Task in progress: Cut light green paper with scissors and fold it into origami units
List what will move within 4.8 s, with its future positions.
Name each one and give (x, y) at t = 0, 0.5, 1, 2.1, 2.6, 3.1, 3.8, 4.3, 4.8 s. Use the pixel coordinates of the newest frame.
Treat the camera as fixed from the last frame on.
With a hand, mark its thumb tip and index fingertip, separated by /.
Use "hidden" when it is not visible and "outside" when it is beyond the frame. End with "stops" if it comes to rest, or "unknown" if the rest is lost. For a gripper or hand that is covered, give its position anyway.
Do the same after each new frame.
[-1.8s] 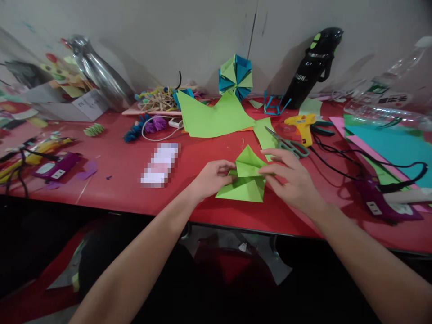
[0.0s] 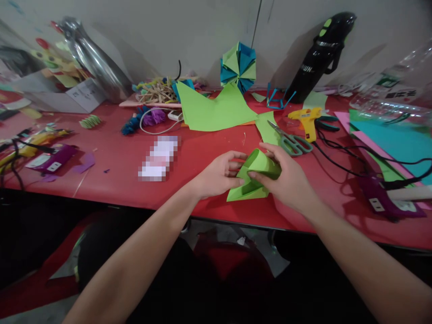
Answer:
left hand: (250, 184)/(249, 160) (244, 175)/(251, 160) (234, 170)/(237, 152) (245, 176)/(250, 169) (250, 178)/(251, 169) (240, 172)/(247, 165) (246, 181)/(250, 170) (245, 183)/(250, 164) unknown
right hand: (251, 173)/(258, 145) (250, 176)/(258, 144) (267, 185)/(261, 150) (250, 177)/(257, 164) (252, 185)/(256, 161) (255, 181)/(248, 176) (254, 177)/(254, 179) stops

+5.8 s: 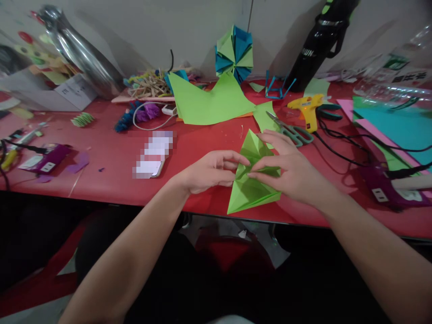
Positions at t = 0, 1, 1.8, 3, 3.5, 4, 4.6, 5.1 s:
light green folded origami paper: (252, 176) (251, 177) (250, 180) (255, 189) (255, 186) (251, 167) stops
left hand: (242, 181)/(249, 166) (241, 183)/(250, 167) (239, 180)/(249, 167) (245, 195)/(257, 178) (247, 192)/(256, 174) (238, 177)/(245, 160) (243, 164)/(243, 158) (238, 166)/(243, 158)
right hand: (251, 174)/(253, 175) (251, 174)/(254, 174) (246, 178)/(244, 183) (243, 178)/(247, 165) (245, 178)/(242, 141) unknown

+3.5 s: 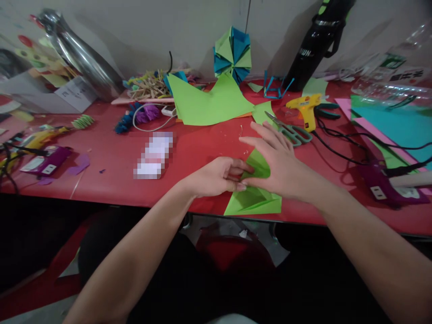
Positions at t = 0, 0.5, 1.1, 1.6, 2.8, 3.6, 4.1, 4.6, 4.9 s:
light green folded origami paper: (254, 185) (250, 167) (251, 164) (250, 165) (252, 170) (248, 165) (252, 168) (256, 167) (250, 160)
left hand: (247, 191)/(255, 173) (238, 177)/(244, 160) (242, 164)/(242, 158) (237, 166)/(242, 158) (247, 175)/(243, 169) (241, 169)/(232, 162) (245, 167)/(242, 162) (241, 172)/(251, 166) (240, 166)/(235, 157)

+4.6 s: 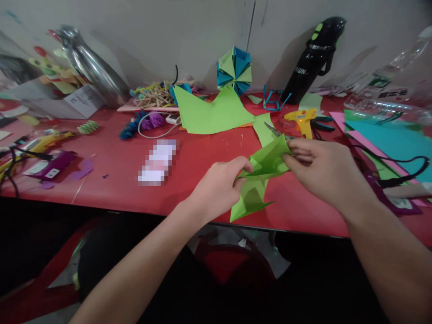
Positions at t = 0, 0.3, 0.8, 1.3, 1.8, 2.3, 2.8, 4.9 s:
light green folded origami paper: (258, 176) (252, 168) (253, 169) (253, 168) (255, 168) (257, 171) (256, 170) (252, 190)
left hand: (244, 180)/(253, 174) (243, 174)/(238, 165) (246, 174)/(234, 165) (243, 172)/(233, 164) (245, 173)/(235, 165) (249, 175)/(239, 167) (247, 174)/(237, 166) (246, 188)/(256, 179)
right hand: (282, 157)/(279, 154) (277, 169)/(271, 142) (272, 169)/(273, 156) (280, 155)/(275, 151) (278, 151)/(275, 155) (262, 166)/(260, 157) (266, 164)/(268, 154) (270, 179)/(269, 178)

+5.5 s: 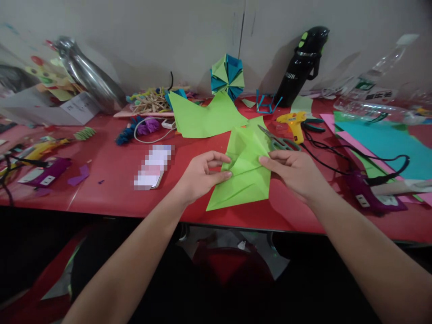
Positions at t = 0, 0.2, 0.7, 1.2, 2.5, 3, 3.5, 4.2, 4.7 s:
left hand: (234, 174)/(229, 163) (235, 174)/(230, 163) (239, 175)/(234, 165) (242, 177)/(236, 166) (238, 174)/(233, 164) (238, 174)/(233, 163) (242, 176)/(235, 164) (241, 173)/(236, 167) (244, 175)/(240, 173)
right hand: (259, 160)/(256, 160) (261, 154)/(259, 158) (247, 168)/(251, 154) (245, 170)/(249, 158) (261, 156)/(265, 153) (260, 155)/(266, 153) (246, 167)/(247, 160) (249, 165)/(250, 157) (250, 165)/(254, 156)

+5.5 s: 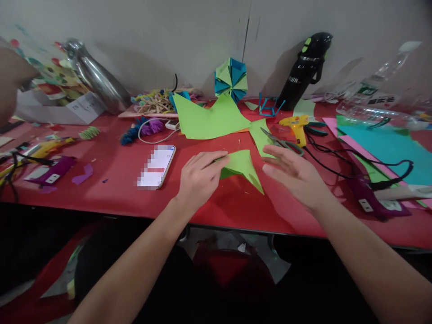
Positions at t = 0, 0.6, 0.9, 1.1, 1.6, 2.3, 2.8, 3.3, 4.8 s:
light green folded origami paper: (240, 167) (252, 171) (260, 175) (263, 180) (255, 167) (244, 162) (241, 169) stops
left hand: (218, 165)/(233, 162) (229, 178)/(250, 177) (235, 192)/(255, 172) (239, 195)/(253, 152) (242, 174)/(248, 172) (227, 172)/(242, 171) (231, 166)/(222, 153) (240, 176)/(236, 160) (235, 167)/(233, 156)
right hand: (265, 169)/(264, 150) (266, 161)/(265, 162) (270, 165)/(270, 169) (275, 166)/(278, 171) (256, 178)/(253, 179) (251, 171)/(247, 180) (255, 173)/(255, 173) (249, 174)/(251, 175) (258, 166)/(258, 164)

